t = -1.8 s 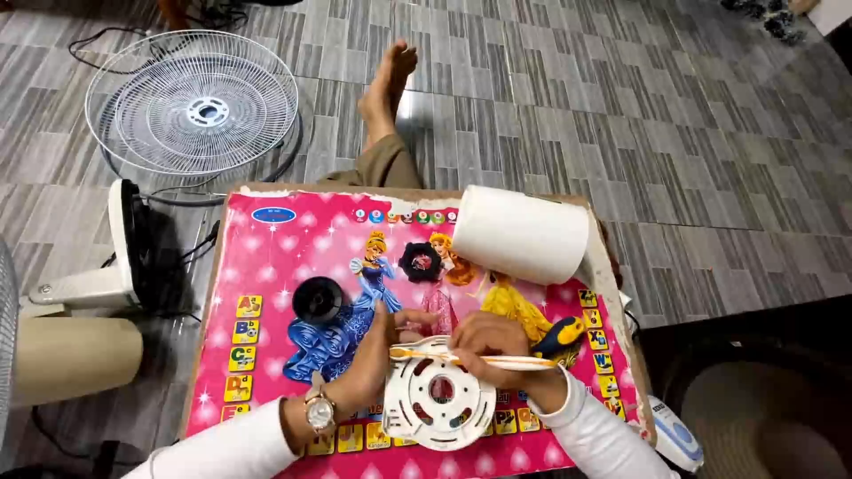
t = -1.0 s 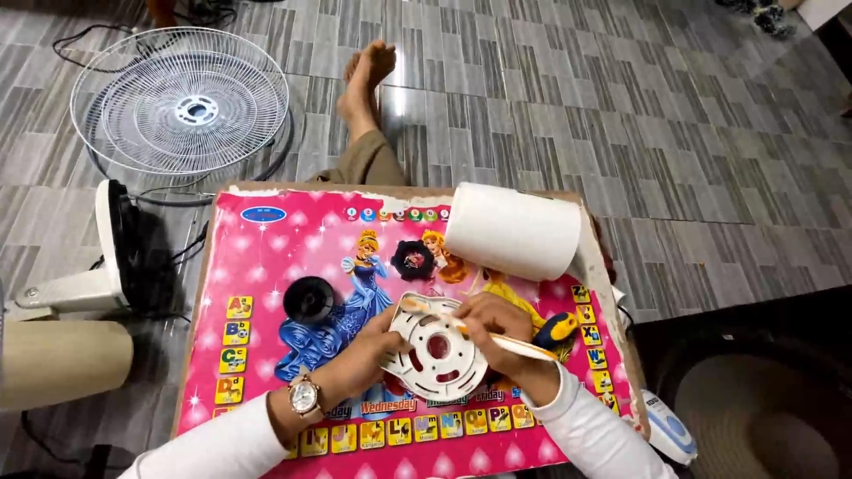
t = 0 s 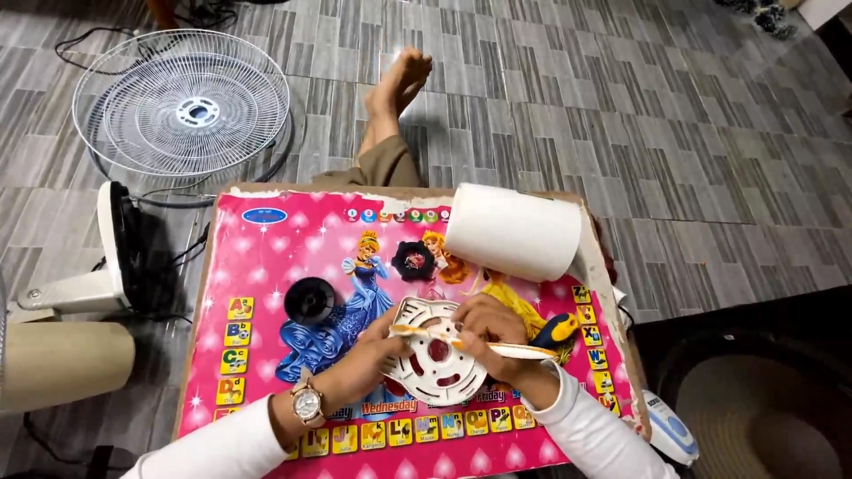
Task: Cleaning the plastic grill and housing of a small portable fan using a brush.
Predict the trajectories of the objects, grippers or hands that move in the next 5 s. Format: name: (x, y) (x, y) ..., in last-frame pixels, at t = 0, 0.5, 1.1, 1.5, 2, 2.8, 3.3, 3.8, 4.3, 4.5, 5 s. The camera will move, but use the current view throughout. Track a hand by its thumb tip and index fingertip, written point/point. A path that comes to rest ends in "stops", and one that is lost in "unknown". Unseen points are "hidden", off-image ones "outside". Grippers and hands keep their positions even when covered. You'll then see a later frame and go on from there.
white plastic fan motor cover: (438, 353) (440, 360) (426, 324) (431, 320) (432, 322) (434, 327) (435, 331) (431, 339) (439, 378) (437, 376) (437, 371)
white and orange toothbrush: (475, 343) (475, 340) (474, 338) (453, 363) (463, 353) (460, 358) (453, 362) (452, 351) (481, 329) stops
left hand: (400, 353)/(415, 305) (415, 364)/(411, 281) (412, 328)/(417, 302) (407, 361)/(419, 323) (406, 362)/(415, 324) (408, 364)/(421, 337) (408, 364)/(420, 348) (401, 367)/(395, 365) (398, 369)/(403, 376) (403, 359)/(414, 369) (419, 358)/(425, 348)
right hand: (462, 339)/(472, 348) (465, 336)/(475, 347) (464, 326)/(474, 334) (438, 364)/(449, 360) (452, 348)/(462, 353) (450, 350)/(459, 357) (439, 357)/(446, 356) (440, 352)/(452, 350) (472, 336)/(476, 329) (469, 336)/(472, 331) (470, 335)/(479, 333)

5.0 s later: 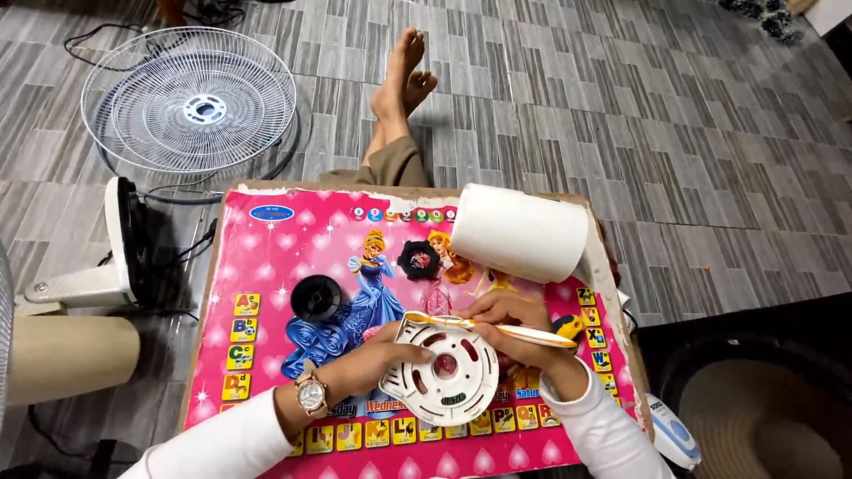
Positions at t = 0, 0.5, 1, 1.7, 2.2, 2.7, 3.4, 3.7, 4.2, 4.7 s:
white plastic fan motor cover: (442, 369) (439, 375) (438, 397) (438, 398) (438, 395) (445, 360) (441, 347) stops
white and orange toothbrush: (489, 327) (484, 334) (479, 348) (503, 335) (485, 345) (505, 319) (474, 346) (485, 341) (481, 349) (480, 350)
left hand: (424, 355)/(430, 345) (417, 363)/(425, 345) (425, 390)/(437, 380) (427, 389)/(442, 373) (426, 390)/(438, 377) (428, 353)/(438, 341) (432, 351)/(436, 330) (430, 353)/(423, 326) (430, 355)/(425, 329) (431, 355)/(430, 330)
right hand: (476, 333)/(485, 331) (470, 338)/(481, 337) (473, 360)/(474, 352) (494, 344)/(496, 337) (472, 358)/(479, 355) (490, 324)/(500, 321) (469, 337)/(481, 351) (481, 335)/(492, 344) (474, 340)/(490, 356) (476, 342)/(493, 355)

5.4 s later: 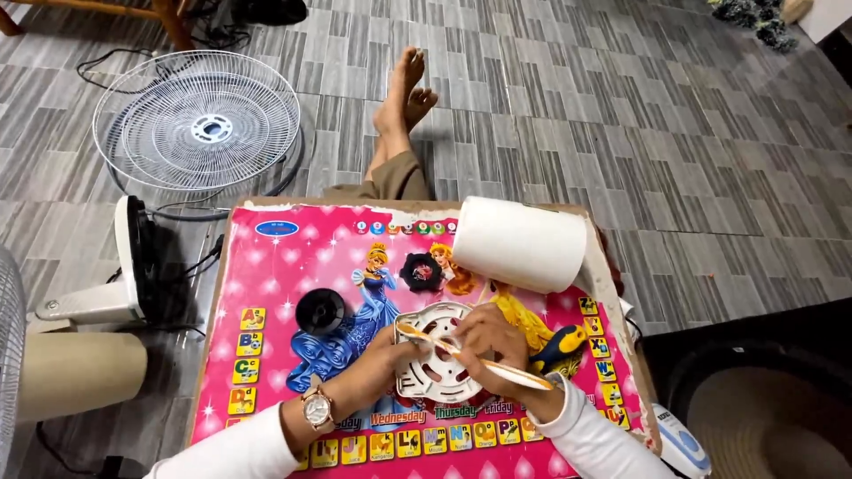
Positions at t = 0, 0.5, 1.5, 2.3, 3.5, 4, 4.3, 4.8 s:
white plastic fan motor cover: (442, 353) (447, 377) (437, 356) (436, 352) (436, 342) (446, 369) (447, 377) (442, 376)
white and orange toothbrush: (471, 358) (503, 329) (497, 343) (499, 339) (494, 326) (496, 341) (502, 340) (493, 346)
left hand: (420, 352)/(429, 333) (435, 366)/(431, 356) (423, 347)/(421, 336) (419, 345)/(424, 330) (420, 339)/(426, 314) (432, 364)/(435, 333) (433, 372)/(441, 346) (427, 369)/(438, 344)
right hand: (459, 354)/(471, 365) (490, 332)/(504, 330) (477, 336)/(498, 346) (480, 331)/(497, 343) (480, 319)/(493, 330) (485, 333)/(500, 346) (488, 337)/(507, 349) (475, 347)/(496, 352)

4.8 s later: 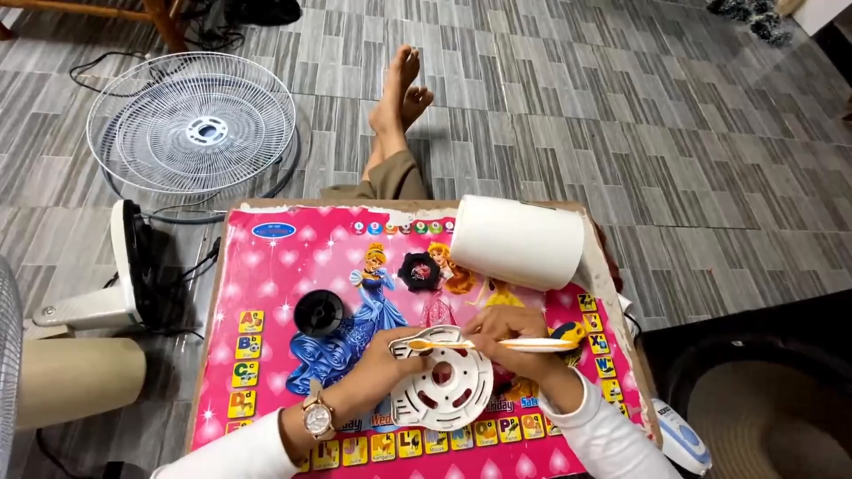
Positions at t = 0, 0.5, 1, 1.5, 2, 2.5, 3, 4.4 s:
white plastic fan motor cover: (441, 375) (446, 347) (445, 340) (447, 344) (445, 342) (445, 342) (443, 341) (430, 380)
white and orange toothbrush: (491, 345) (503, 327) (485, 351) (487, 360) (479, 362) (478, 361) (477, 361) (490, 340)
left hand: (426, 368)/(436, 343) (410, 333)/(440, 313) (382, 307)/(426, 307) (407, 327)/(433, 320) (404, 327)/(428, 318) (404, 325)/(427, 319) (402, 325)/(424, 319) (385, 312)/(440, 338)
right hand: (473, 345)/(494, 350) (492, 322)/(501, 327) (465, 343)/(477, 349) (476, 349)/(490, 362) (464, 352)/(482, 369) (463, 351)/(482, 365) (462, 354)/(480, 365) (473, 349)/(487, 337)

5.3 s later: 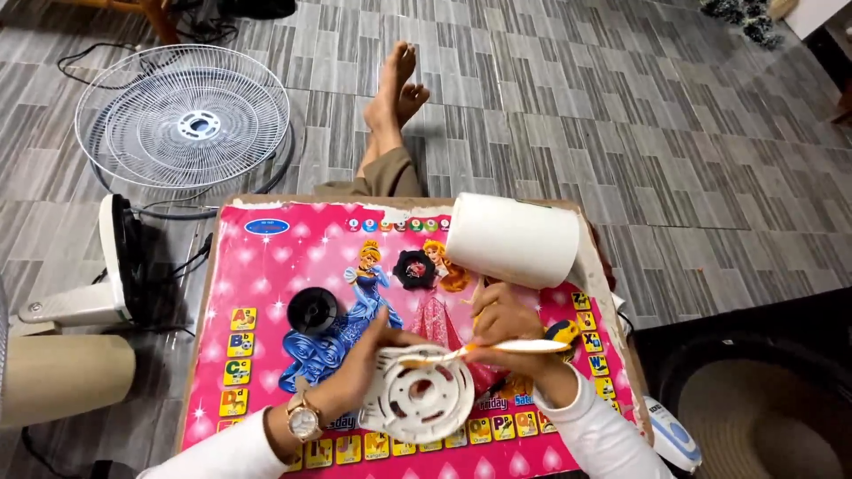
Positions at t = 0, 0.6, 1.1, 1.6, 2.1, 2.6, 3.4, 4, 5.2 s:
white plastic fan motor cover: (419, 391) (421, 389) (439, 349) (437, 347) (438, 347) (437, 356) (442, 355) (426, 388) (425, 360)
white and orange toothbrush: (483, 350) (483, 350) (484, 348) (477, 357) (476, 351) (488, 350) (498, 348) (477, 354) (490, 334)
left hand: (382, 311)/(436, 354) (391, 319)/(435, 348) (405, 377)/(423, 299) (405, 374)/(425, 292) (403, 375)/(424, 293) (405, 371)/(429, 310) (417, 366)/(430, 312) (425, 371)/(442, 351) (420, 343)/(423, 314)
right hand: (464, 362)/(480, 351) (461, 359)/(480, 351) (465, 340)/(484, 349) (463, 350)/(481, 361) (458, 349)/(477, 349) (472, 339)/(489, 351) (485, 339)/(496, 348) (452, 362)/(470, 353) (466, 341)/(487, 334)

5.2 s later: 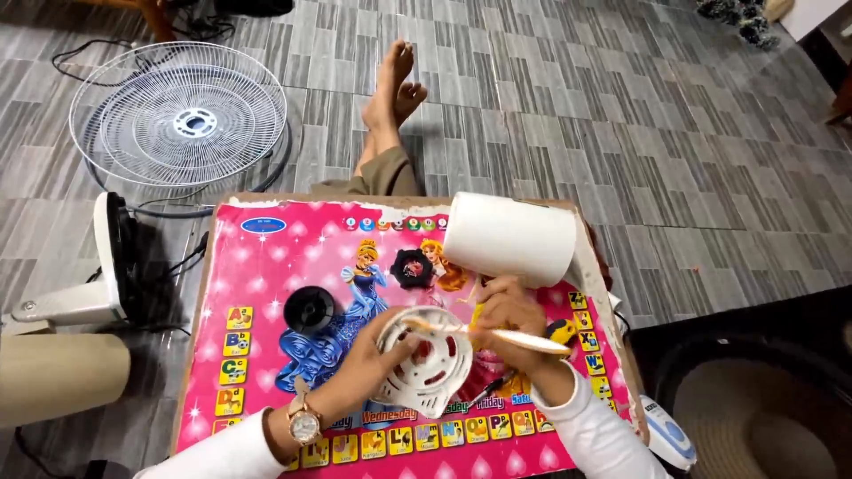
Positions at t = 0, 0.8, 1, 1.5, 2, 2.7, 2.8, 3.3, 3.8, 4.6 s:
white plastic fan motor cover: (422, 359) (423, 365) (418, 361) (413, 352) (420, 370) (411, 342) (413, 352) (412, 348) (417, 358) (416, 359)
white and orange toothbrush: (487, 334) (470, 353) (501, 337) (514, 345) (470, 366) (479, 341) (480, 342) (477, 339) (486, 320) (467, 354)
left hand: (416, 342)/(420, 313) (418, 352)/(405, 321) (415, 346)/(411, 311) (381, 314)/(403, 309) (393, 317)/(418, 329) (388, 315)/(402, 308) (392, 319)/(408, 305) (361, 309)/(416, 319) (375, 314)/(422, 328) (380, 314)/(425, 327)
right hand: (463, 340)/(483, 334) (453, 348)/(466, 353) (488, 327)/(503, 338) (499, 328)/(521, 346) (450, 364)/(472, 371) (459, 343)/(470, 339) (468, 345)/(468, 336) (462, 338)/(474, 335) (481, 311)/(493, 323) (455, 354)/(471, 360)

